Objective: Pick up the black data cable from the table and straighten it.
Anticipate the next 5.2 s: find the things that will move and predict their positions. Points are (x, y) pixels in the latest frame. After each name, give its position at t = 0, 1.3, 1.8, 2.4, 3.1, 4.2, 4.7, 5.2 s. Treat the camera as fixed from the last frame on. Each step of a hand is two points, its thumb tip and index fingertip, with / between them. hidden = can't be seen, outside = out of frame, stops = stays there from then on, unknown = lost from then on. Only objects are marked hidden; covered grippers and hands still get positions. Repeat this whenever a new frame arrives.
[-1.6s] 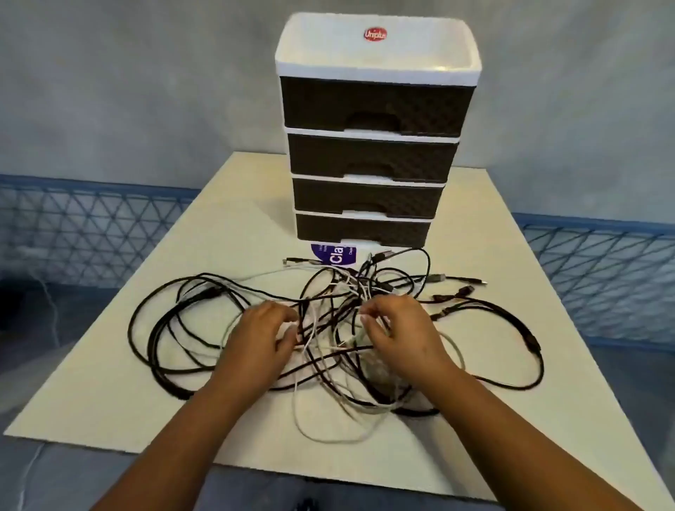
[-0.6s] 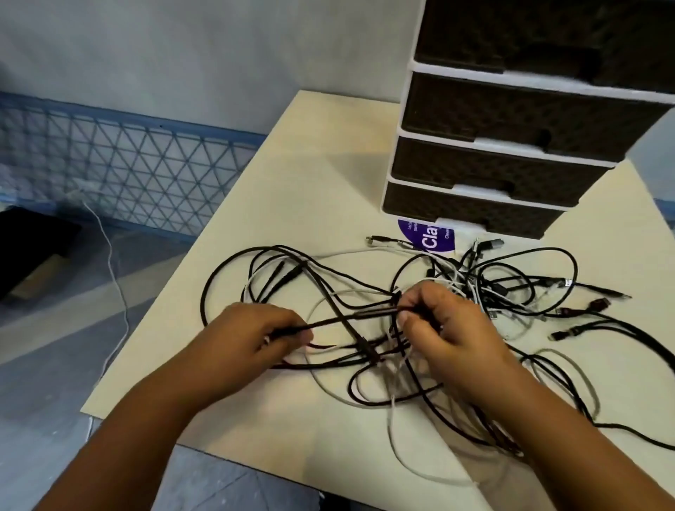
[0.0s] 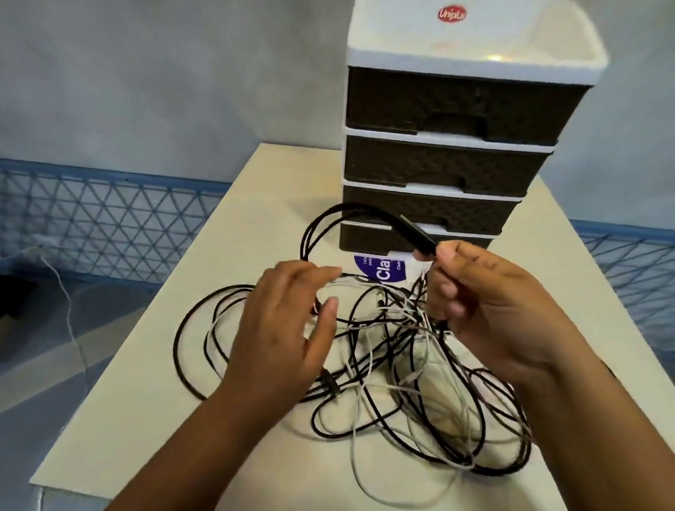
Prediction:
black multi-head data cable: (364, 211) (584, 268) (656, 154) (493, 214) (533, 275) (547, 182) (513, 152) (667, 168)
tangle of white and black cables: (406, 369) (406, 369) (414, 344) (430, 344) (446, 362) (421, 367) (413, 356) (413, 356)
left hand: (334, 297)/(337, 269) (586, 287)/(571, 269) (647, 180)/(629, 172) (499, 171)/(453, 192) (462, 331)/(464, 324) (537, 194)/(535, 201) (501, 128)/(493, 144) (669, 143)/(621, 145)
right hand: (438, 250)/(413, 250) (570, 216)/(564, 216) (501, 312)/(499, 318) (492, 304)/(507, 327) (573, 158)/(584, 191) (451, 331)/(448, 332) (519, 269)/(509, 287) (626, 287)/(599, 283)

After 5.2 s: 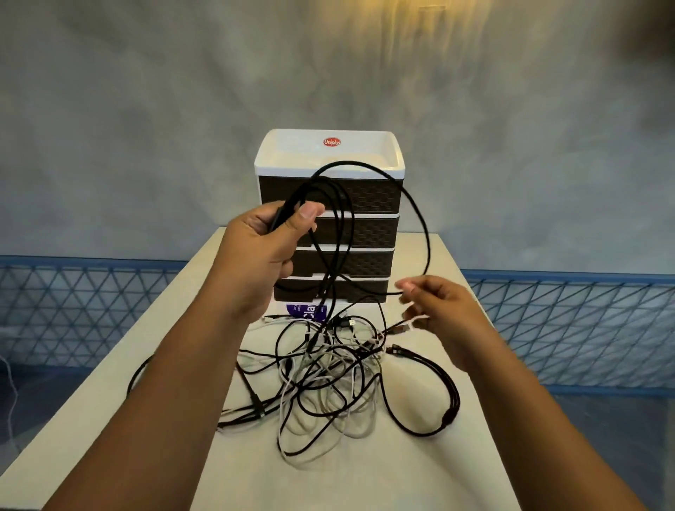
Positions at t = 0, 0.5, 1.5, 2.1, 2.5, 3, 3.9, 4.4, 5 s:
black multi-head data cable: (343, 216) (353, 294) (193, 464) (164, 485) (212, 485) (216, 462) (372, 405) (406, 394) (408, 372)
black multi-head data cable: (451, 409) (451, 409) (451, 409) (451, 409) (451, 409) (451, 409) (447, 412) (466, 357) (416, 326)
left hand: (309, 206)/(319, 208) (305, 299)/(326, 305) outside outside outside (224, 385)/(247, 398) (362, 294)/(376, 300) (395, 304)/(402, 311) (380, 272)/(391, 282)
right hand: (405, 286)/(395, 286) (417, 254)/(408, 248) (310, 391)/(304, 424) (250, 429)/(235, 480) (212, 459)/(183, 488) (204, 491)/(194, 500) (448, 371)/(444, 374) (452, 319)/(449, 317) (404, 342)/(412, 334)

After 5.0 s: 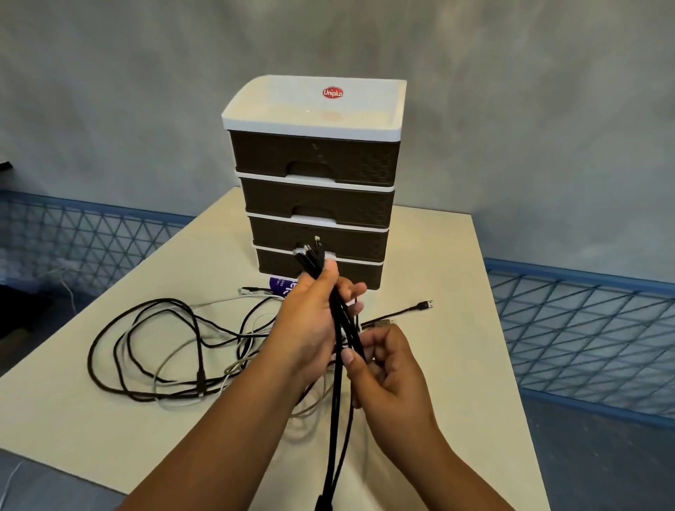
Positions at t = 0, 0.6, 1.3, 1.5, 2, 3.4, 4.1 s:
black multi-head data cable: (337, 390) (181, 370) (103, 366) (66, 342) (124, 352) (165, 354) outside
black multi-head data cable: (351, 337) (180, 357) outside outside (128, 335) (159, 324) outside
tangle of white and black cables: (253, 348) (253, 348) (257, 372) (266, 357) (283, 355) stops
left hand: (332, 260)/(342, 274) (167, 211)/(158, 236) (154, 212)/(144, 251) (79, 162)/(77, 207) (173, 235)/(174, 219) (219, 194)/(215, 198) outside
right hand: (344, 351)/(352, 344) (348, 345)/(332, 337) (277, 332)/(261, 306) (288, 346)/(274, 335) (283, 266)/(289, 287) (280, 299)/(282, 306) (236, 284)/(237, 281)

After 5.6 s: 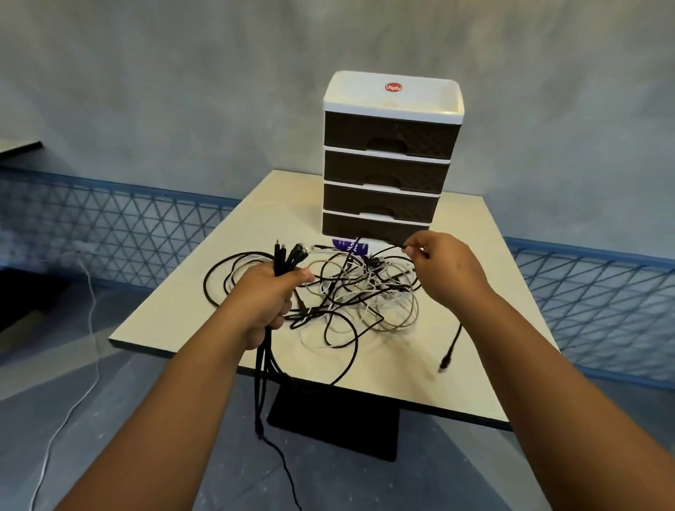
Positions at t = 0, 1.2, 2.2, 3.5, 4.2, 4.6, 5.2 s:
black multi-head data cable: (260, 369) (290, 303) (302, 361) (334, 322) (320, 371) (287, 434) (322, 385)
black multi-head data cable: (316, 386) (331, 365) (336, 355) (352, 364) (384, 388) (414, 446) (323, 392)
tangle of white and black cables: (364, 290) (345, 289) (368, 286) stops
left hand: (306, 272)/(309, 277) (298, 308)/(288, 318) (326, 299)/(331, 309) (351, 346)/(351, 348) (349, 314)/(352, 325) (326, 354)/(331, 362) (357, 293)/(325, 312)
right hand: (412, 243)/(404, 244) (368, 269)/(366, 256) (332, 353)/(326, 352) (361, 307)/(359, 322) (367, 372)/(355, 357) (391, 407)/(375, 389) (322, 424)/(305, 384)

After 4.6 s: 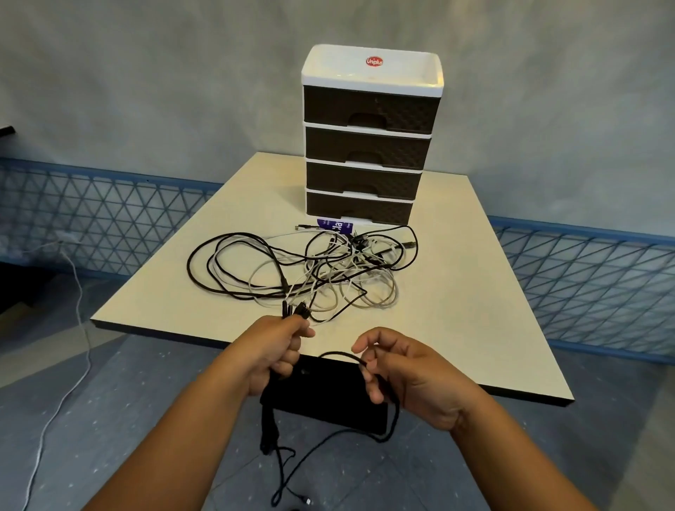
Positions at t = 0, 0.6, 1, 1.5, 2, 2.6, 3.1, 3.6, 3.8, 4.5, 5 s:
black multi-head data cable: (269, 400) (298, 348) (250, 294) (204, 239) (195, 226) (209, 211) (217, 205) (190, 205) (179, 209) (188, 216) (195, 209)
black multi-head data cable: (390, 406) (298, 354) (260, 321) (209, 257) (195, 239) (202, 227) (213, 225) (193, 225) (182, 228) (181, 230) (192, 224)
thick black data cable: (189, 266) (189, 266) (189, 266) (274, 256) (260, 196) (248, 197) (249, 193) (205, 250) (202, 300) (232, 212) (260, 135)
left hand: (307, 324)/(311, 332) (330, 258)/(297, 275) (230, 169)/(209, 210) (199, 138)/(185, 165) (222, 147)/(210, 163) (234, 137)/(238, 156) (238, 132)/(243, 150) (199, 119)/(181, 141) (185, 122)/(165, 143) (244, 156)/(237, 172) (226, 134)/(223, 149)
right hand: (367, 369)/(352, 353) (300, 386)/(283, 350) (277, 369)/(259, 355) (282, 262)/(289, 267) (285, 205)/(289, 207) (238, 147)/(231, 162) (238, 123)/(243, 103) (251, 258)/(242, 256) (239, 296)/(244, 292) (249, 158)/(246, 152) (294, 189)/(298, 192)

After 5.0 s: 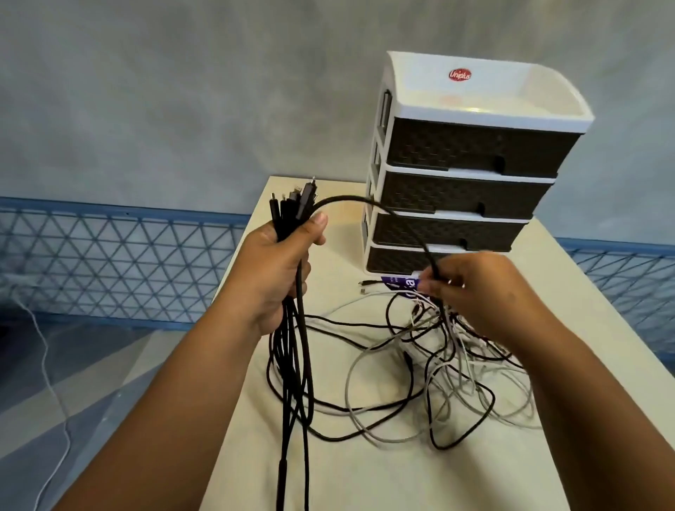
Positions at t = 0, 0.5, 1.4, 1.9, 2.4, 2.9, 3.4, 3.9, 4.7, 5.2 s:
black multi-head data cable: (287, 348) (325, 363) outside outside outside outside (450, 451) (372, 366) (363, 343) (367, 345)
black multi-head data cable: (290, 379) (321, 388) outside outside outside outside (461, 483) (378, 393) (370, 368) (373, 372)
thick black data cable: (348, 198) (401, 129) (646, 509) outside hidden outside outside (398, 407) (388, 357) (393, 361)
tangle of white and black cables: (448, 363) (448, 363) (448, 363) (448, 363) (448, 363) (448, 363) (448, 363) (448, 363) (443, 350) (444, 356)
left hand: (323, 216)/(318, 239) (383, 243)/(393, 262) (591, 399)/(545, 369) outside outside outside (452, 276)/(440, 327) (367, 223)/(360, 258) (355, 218)/(346, 250) (360, 220)/(353, 250)
right hand: (418, 286)/(419, 286) (427, 156)/(428, 160) outside outside outside outside (415, 506)/outside (402, 375)/(396, 374) (424, 288)/(427, 298) (445, 310)/(438, 315)

